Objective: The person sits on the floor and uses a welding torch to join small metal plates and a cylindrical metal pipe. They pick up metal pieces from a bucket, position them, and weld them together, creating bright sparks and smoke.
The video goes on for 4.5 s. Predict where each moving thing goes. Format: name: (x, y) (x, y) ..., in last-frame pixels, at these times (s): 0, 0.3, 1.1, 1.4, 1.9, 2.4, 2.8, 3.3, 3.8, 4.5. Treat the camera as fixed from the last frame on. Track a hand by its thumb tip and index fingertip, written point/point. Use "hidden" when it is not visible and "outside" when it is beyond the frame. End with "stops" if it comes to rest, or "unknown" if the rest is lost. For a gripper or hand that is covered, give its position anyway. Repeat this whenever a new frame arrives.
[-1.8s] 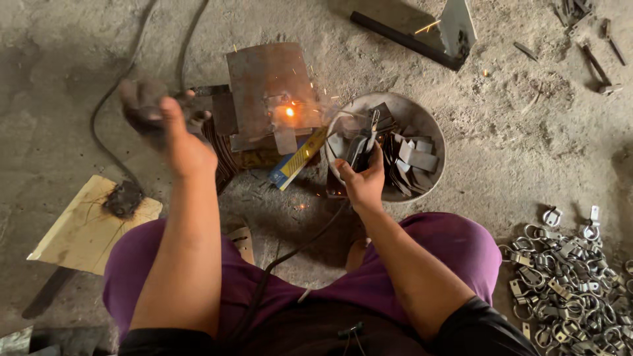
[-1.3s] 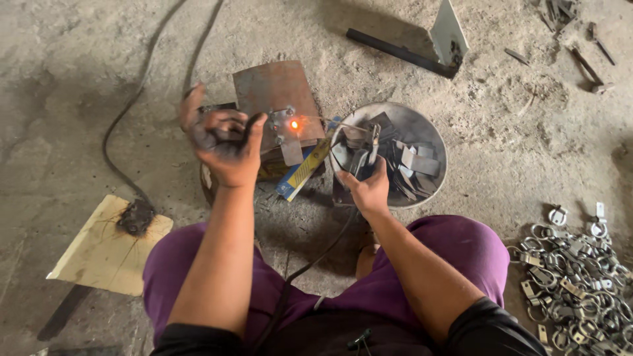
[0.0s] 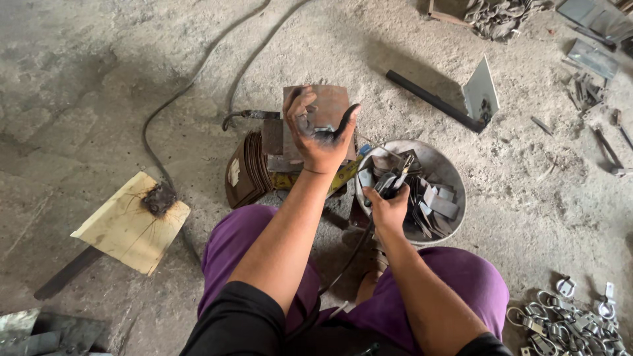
black welding electrode holder: (390, 184) (391, 185) (398, 188) (397, 189) (396, 195) (387, 195) stops
left hand: (356, 113)/(313, 101) (357, 111)/(313, 100) (277, 95)/(242, 69) (284, 103)/(245, 77) (315, 151)/(309, 133) (298, 142)/(291, 128) (295, 143)/(285, 128) (294, 148)/(289, 132) (296, 148)/(291, 133) (296, 148)/(285, 125)
right hand: (366, 189)/(391, 180) (368, 189)/(393, 181) (374, 191)/(401, 184) (374, 194)/(396, 186) (376, 199)/(395, 189) (368, 199)/(382, 192) stops

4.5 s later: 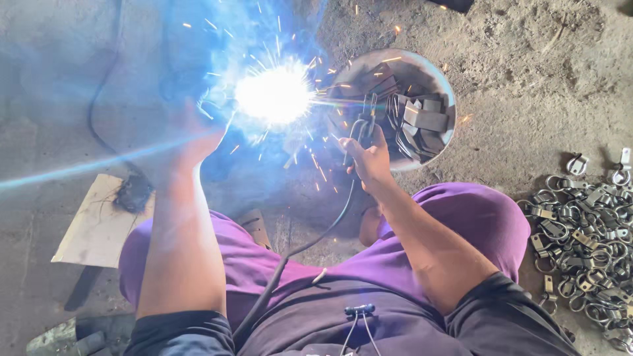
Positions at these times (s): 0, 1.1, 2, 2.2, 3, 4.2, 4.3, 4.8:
black welding electrode holder: (363, 130) (363, 129) (370, 124) (387, 116) (347, 95) (312, 96) stops
rusty curved metal plate with tab: (254, 65) (254, 65) (254, 65) (254, 65) (240, 89) (236, 84) stops
left hand: (234, 103)/(209, 76) (236, 107)/(221, 88) (253, 127)/(231, 130) (266, 143)/(271, 157) (261, 161)/(274, 161) (219, 159)/(220, 168) (208, 157)/(209, 167) (187, 152)/(182, 159)
right hand: (344, 141)/(357, 127) (343, 141)/(357, 130) (350, 135)/(368, 122) (371, 116)/(385, 109) (331, 120)/(359, 86) (302, 129)/(311, 88) (301, 128)/(308, 91) (297, 124)/(316, 78)

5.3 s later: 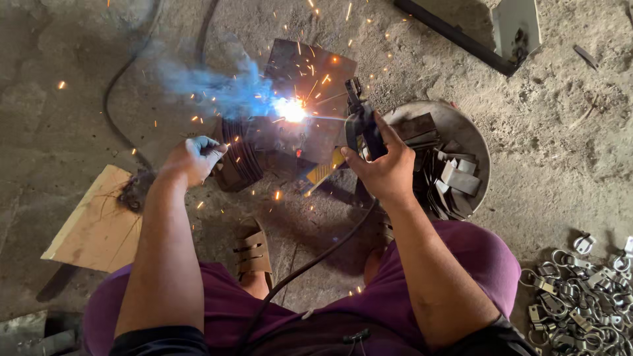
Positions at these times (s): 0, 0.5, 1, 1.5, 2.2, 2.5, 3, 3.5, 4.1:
black welding electrode holder: (363, 123) (363, 122) (362, 121) (362, 119) (414, 113) (442, 115) (448, 101) (433, 121) (445, 133)
rusty curved metal plate with tab: (302, 101) (302, 101) (302, 101) (302, 101) (298, 103) (296, 105) (19, 167) outside outside
left hand: (225, 148)/(215, 152) (224, 153)/(223, 158) (233, 158)/(223, 161) (271, 188)/(269, 185) (285, 166)/(285, 166) (288, 135)/(289, 135) (91, 123)/(101, 126) outside (159, 310)/(155, 317)
right hand: (346, 150)/(368, 112) (346, 149)/(362, 113) (346, 148)/(374, 105) (346, 147)/(375, 106) (398, 126)/(422, 105) (438, 117)/(447, 103) (468, 78)/(462, 85) (447, 102)/(441, 94) (447, 108)/(441, 104)

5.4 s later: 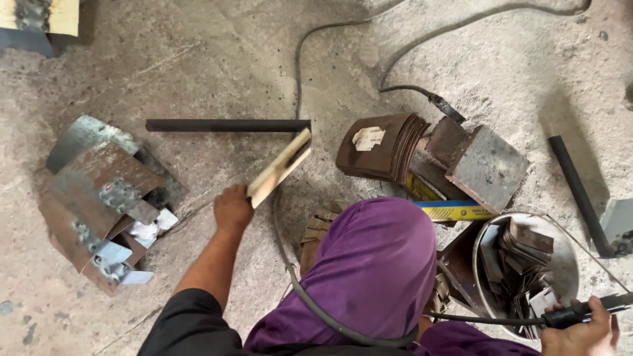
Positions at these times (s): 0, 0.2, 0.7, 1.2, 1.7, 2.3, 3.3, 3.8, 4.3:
black welding electrode holder: (584, 311) (580, 309) (597, 355) (609, 332) (597, 301) (572, 233) (545, 237) (534, 234) (526, 231)
metal hoe with black pipe handle and cream/silver blade: (272, 148) (269, 150) (300, 171) (492, 118) outside outside outside outside outside
left hand: (245, 199)/(245, 191) (264, 217)/(264, 211) (278, 148)/(270, 134) (445, 82)/(438, 67) outside (579, 176)/(594, 158) (578, 161)/(586, 142) (584, 167)/(592, 147) (595, 172)/(598, 154)
right hand: (552, 310)/(589, 300) (548, 311)/(582, 298) (614, 335)/(608, 336) (622, 325)/(607, 324) (584, 283)/(587, 290) (546, 236)/(571, 236) (512, 237)/(556, 243) (508, 232)/(537, 237) (501, 229)/(535, 233)

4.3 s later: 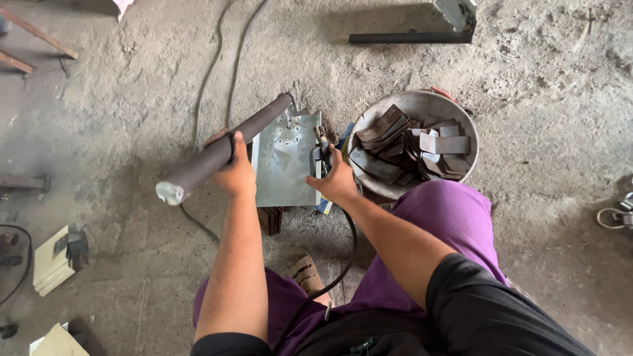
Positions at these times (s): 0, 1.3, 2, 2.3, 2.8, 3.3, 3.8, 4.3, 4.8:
black welding electrode holder: (322, 155) (318, 152) (317, 153) (316, 152) (315, 150) (313, 142) stops
metal hoe with black pipe handle and cream/silver blade: (252, 138) (253, 142) (250, 141) (249, 140) (248, 141) (245, 144) (238, 150) stops
right hand: (307, 179)/(334, 144) (307, 178)/(331, 139) (306, 178)/(330, 140) (304, 180)/(328, 141) (303, 176)/(328, 140) (302, 169)/(324, 136) (299, 165)/(316, 139) (301, 162)/(320, 139) (302, 160)/(320, 139)

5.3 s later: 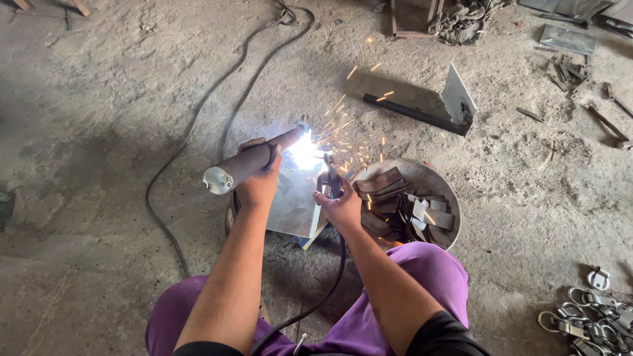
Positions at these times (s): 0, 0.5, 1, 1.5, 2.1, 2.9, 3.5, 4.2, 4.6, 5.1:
black welding electrode holder: (330, 178) (331, 178) (332, 178) (332, 179) (368, 182) (380, 170) (348, 181) (310, 208) (311, 199) (317, 191)
metal hoe with black pipe handle and cream/silver blade: (272, 160) (272, 160) (273, 159) (274, 161) (263, 152) (288, 156) (322, 143) (331, 144) stops
left hand: (281, 150)/(264, 143) (281, 148)/(262, 141) (280, 147)/(263, 142) (280, 147)/(264, 141) (255, 127)/(245, 124) (297, 150)/(289, 130) (347, 140)/(350, 110) (275, 143)/(269, 122) (227, 158)/(226, 155) (231, 156)/(230, 153)
right hand: (314, 193)/(338, 178) (315, 192)/(339, 177) (316, 194)/(332, 179) (316, 195)/(338, 180) (374, 170)/(369, 176) (371, 174)/(375, 173) (343, 199)/(357, 181) (316, 218)/(312, 198) (321, 210)/(318, 192) (328, 201)/(327, 191)

